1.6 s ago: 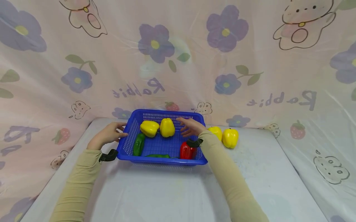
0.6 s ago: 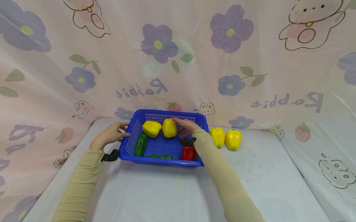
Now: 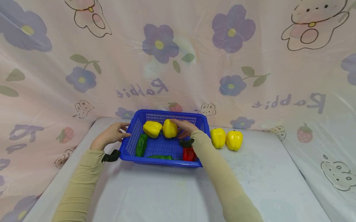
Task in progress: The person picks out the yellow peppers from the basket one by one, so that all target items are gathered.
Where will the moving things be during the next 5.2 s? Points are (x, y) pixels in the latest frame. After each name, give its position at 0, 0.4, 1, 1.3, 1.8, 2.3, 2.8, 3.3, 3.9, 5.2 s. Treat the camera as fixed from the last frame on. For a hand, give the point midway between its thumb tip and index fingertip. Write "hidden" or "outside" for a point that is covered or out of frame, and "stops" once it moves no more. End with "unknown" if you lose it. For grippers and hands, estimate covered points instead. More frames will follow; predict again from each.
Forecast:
yellow bell pepper: (170, 129) (170, 129) (171, 130) (172, 129) (175, 125) (180, 124) (188, 128) (200, 130) (218, 133) (225, 157)
right hand: (174, 123) (174, 122) (174, 123) (174, 123) (177, 119) (183, 120) (192, 124) (205, 128) (224, 133) (231, 157)

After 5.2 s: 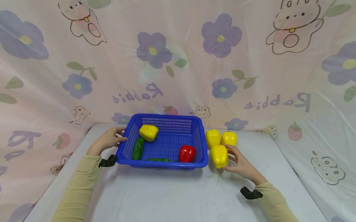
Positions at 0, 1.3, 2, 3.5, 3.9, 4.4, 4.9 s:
right hand: (225, 157) (222, 160) (229, 154) (173, 127) (163, 128) unknown

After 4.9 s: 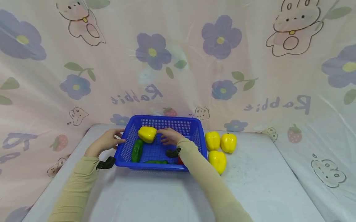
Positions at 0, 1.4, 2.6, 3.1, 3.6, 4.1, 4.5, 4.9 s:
yellow bell pepper: (147, 134) (146, 134) (157, 131) (163, 126) (172, 125) (179, 125) (184, 127) (193, 131)
right hand: (159, 132) (153, 134) (161, 131) (167, 125) (173, 120) (181, 118) (186, 121) (194, 124)

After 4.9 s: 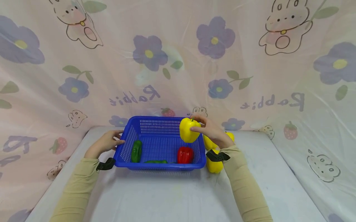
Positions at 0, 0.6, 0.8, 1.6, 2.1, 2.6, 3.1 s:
yellow bell pepper: (190, 130) (209, 137) (216, 139) (233, 151) (238, 158) (235, 163) (234, 162)
right hand: (191, 123) (213, 129) (221, 131) (236, 142) (241, 150) (236, 156) (236, 155)

